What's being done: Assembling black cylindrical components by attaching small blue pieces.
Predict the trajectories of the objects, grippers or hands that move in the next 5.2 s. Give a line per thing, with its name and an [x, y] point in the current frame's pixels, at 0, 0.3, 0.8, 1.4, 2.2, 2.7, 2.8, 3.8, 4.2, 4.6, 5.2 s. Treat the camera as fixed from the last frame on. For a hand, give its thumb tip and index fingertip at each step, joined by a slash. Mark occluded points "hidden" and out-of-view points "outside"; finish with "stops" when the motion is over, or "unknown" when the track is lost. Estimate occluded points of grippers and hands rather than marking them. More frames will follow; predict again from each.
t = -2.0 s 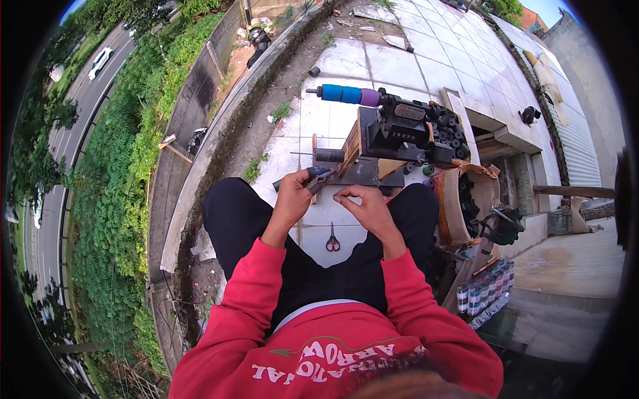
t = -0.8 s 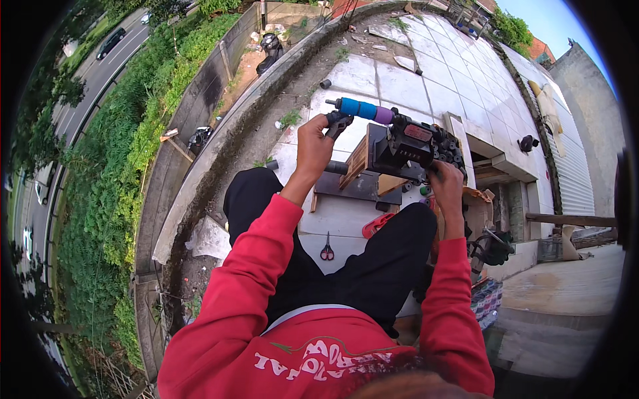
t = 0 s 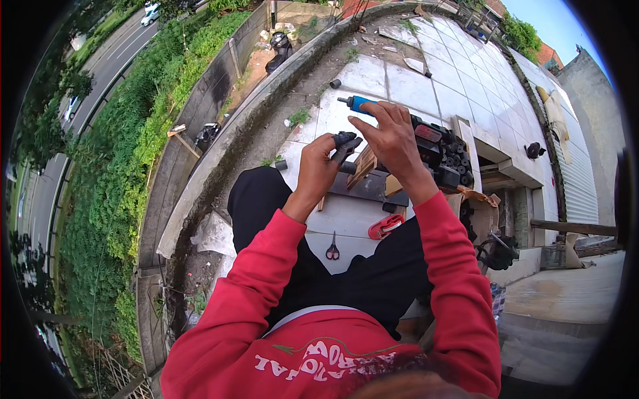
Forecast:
small red-handled scissors: [332, 248] [332, 248] [332, 248] [332, 248] [332, 248] [332, 248] [332, 248] [334, 246] [344, 226] [370, 155] [365, 148]
left hand: [343, 151]/[349, 138] [314, 121]/[323, 115] [349, 105]/[357, 101] [355, 105]/[357, 107] [354, 103]/[354, 105] [324, 99]/[337, 94] [316, 94]/[327, 90] [355, 136]/[362, 119] [344, 139]/[354, 131] stops
right hand: [368, 131]/[355, 119] [361, 142]/[355, 132] [358, 145]/[354, 136] [349, 148]/[349, 142] [349, 134]/[344, 128] [347, 210]/[344, 205] [346, 223]/[345, 220] [341, 248]/[342, 240] [347, 234]/[345, 225] [379, 174]/[379, 159] [375, 163]/[376, 150]

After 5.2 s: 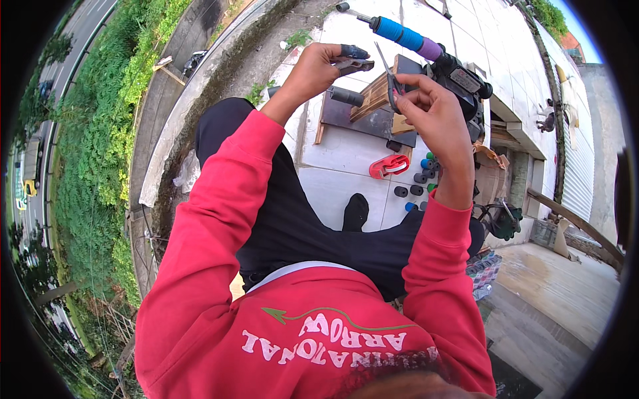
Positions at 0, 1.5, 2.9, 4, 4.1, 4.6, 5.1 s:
small red-handled scissors: [390, 82] [389, 79] [337, 186] [329, 188] stops
left hand: [355, 65]/[367, 58] [353, 66]/[367, 57] [291, 60]/[299, 52] [375, 26]/[384, 24] [374, 25]/[382, 25] [375, 29]/[378, 27] [379, 50]/[374, 30]
right hand: [397, 101]/[398, 85] [394, 98]/[392, 82] [340, 189]/[340, 185] [394, 24]/[391, 21] [401, 24]/[396, 23] [372, 13]/[372, 2] [357, 7]/[378, 16]

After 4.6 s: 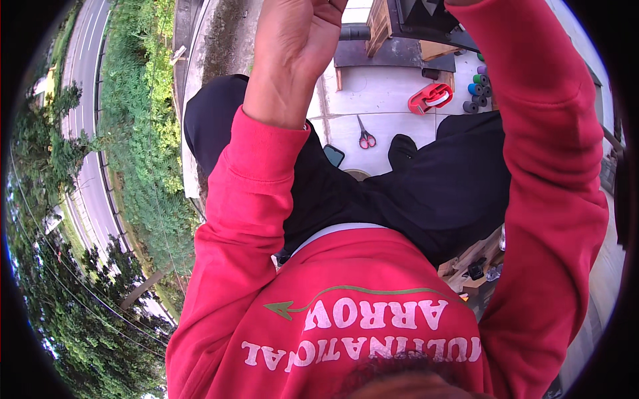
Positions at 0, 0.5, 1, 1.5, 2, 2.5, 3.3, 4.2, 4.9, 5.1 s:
right hand: outside outside outside outside [302, 6]/[309, 6] outside outside outside outside outside

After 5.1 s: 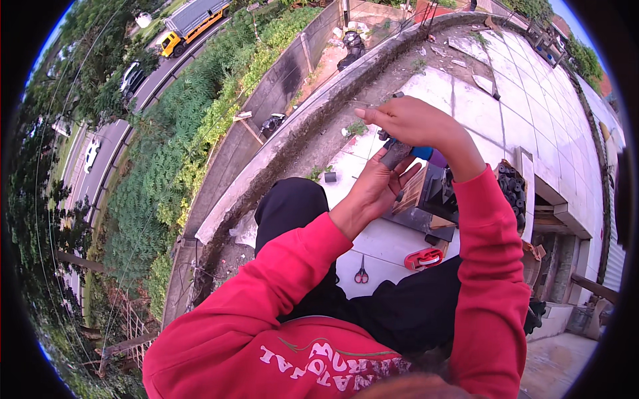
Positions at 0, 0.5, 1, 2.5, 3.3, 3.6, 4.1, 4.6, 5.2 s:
left hand: [401, 146]/[405, 141] [399, 146]/[402, 140] [401, 146]/[404, 139] [353, 135]/[370, 131] [371, 138]/[379, 127] [373, 138]/[382, 129] [371, 138]/[382, 126] [369, 133]/[380, 127] [371, 129]/[384, 120]
right hand: [359, 114]/[381, 123] [363, 102]/[383, 122] [364, 101]/[379, 110] [399, 125]/[414, 143] [402, 139]/[404, 133] stops

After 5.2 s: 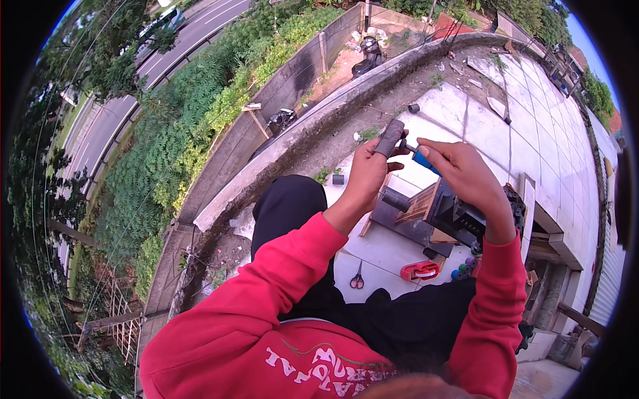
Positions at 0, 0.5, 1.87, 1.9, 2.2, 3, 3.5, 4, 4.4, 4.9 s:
blue thread spool: [421, 158] [421, 158] [421, 158] [421, 158] [421, 158] [420, 152] [367, 122] [300, 104] [313, 91] [338, 103]
blue thread spool: [435, 169] [435, 169] [435, 169] [435, 169] [435, 169] [437, 159] [386, 129] [390, 129] [449, 337] [327, 370]
purple thread spool: hidden hidden hidden hidden hidden [453, 164] [403, 145] [408, 161] [439, 355] [363, 373]
left hand: [394, 138]/[406, 132] [392, 143]/[405, 134] [393, 139]/[404, 132] [393, 138]/[404, 131] [400, 139]/[407, 142] [401, 124]/[409, 114] [351, 99]/[352, 89] [273, 81]/[291, 84] [312, 87]/[313, 89] [345, 94]/[345, 93]
right hand: [427, 149]/[423, 144] [426, 151]/[423, 145] [428, 148]/[424, 144] [428, 148]/[424, 145] [427, 149]/[424, 145] [434, 175]/[432, 153] [385, 145]/[383, 122] [393, 139]/[381, 125] [450, 345]/[453, 333] [333, 368]/[327, 369]

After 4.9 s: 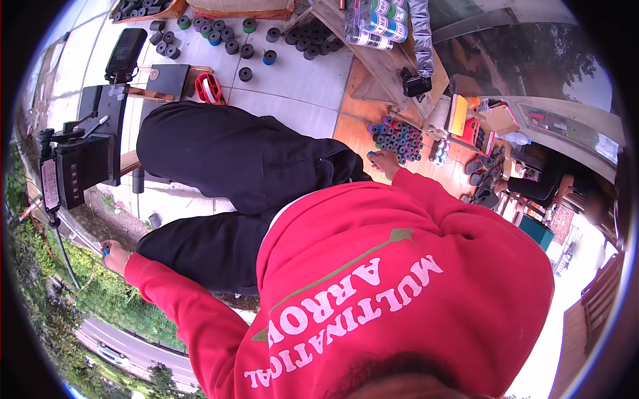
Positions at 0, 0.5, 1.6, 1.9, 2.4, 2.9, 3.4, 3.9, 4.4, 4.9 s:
blue thread spool: [106, 251] [115, 250] [228, 155] [322, 91] [384, 175] hidden hidden hidden hidden hidden
blue thread spool: [371, 156] [374, 139] [372, 137] [372, 137] [372, 137] [372, 137] [372, 137] hidden hidden hidden
purple thread spool: [361, 137] [382, 154] [376, 153] [376, 153] [376, 153] [376, 153] hidden hidden hidden hidden
left hand: [98, 246]/[97, 247] [111, 251]/[109, 250] [198, 140]/[184, 112] [312, 60]/[288, 29] [135, 218]/[122, 202] [122, 240]/[121, 234] [128, 239]/[121, 228] [194, 198]/[189, 191] [227, 172]/[221, 170] [234, 173]/[230, 171]
right hand: [367, 154]/[370, 158] [380, 137]/[379, 147] [317, 118]/[296, 113] [327, 101]/[309, 79] [380, 174]/[382, 174] [377, 164]/[377, 162] [360, 149]/[357, 143] [269, 77]/[264, 74] outside outside

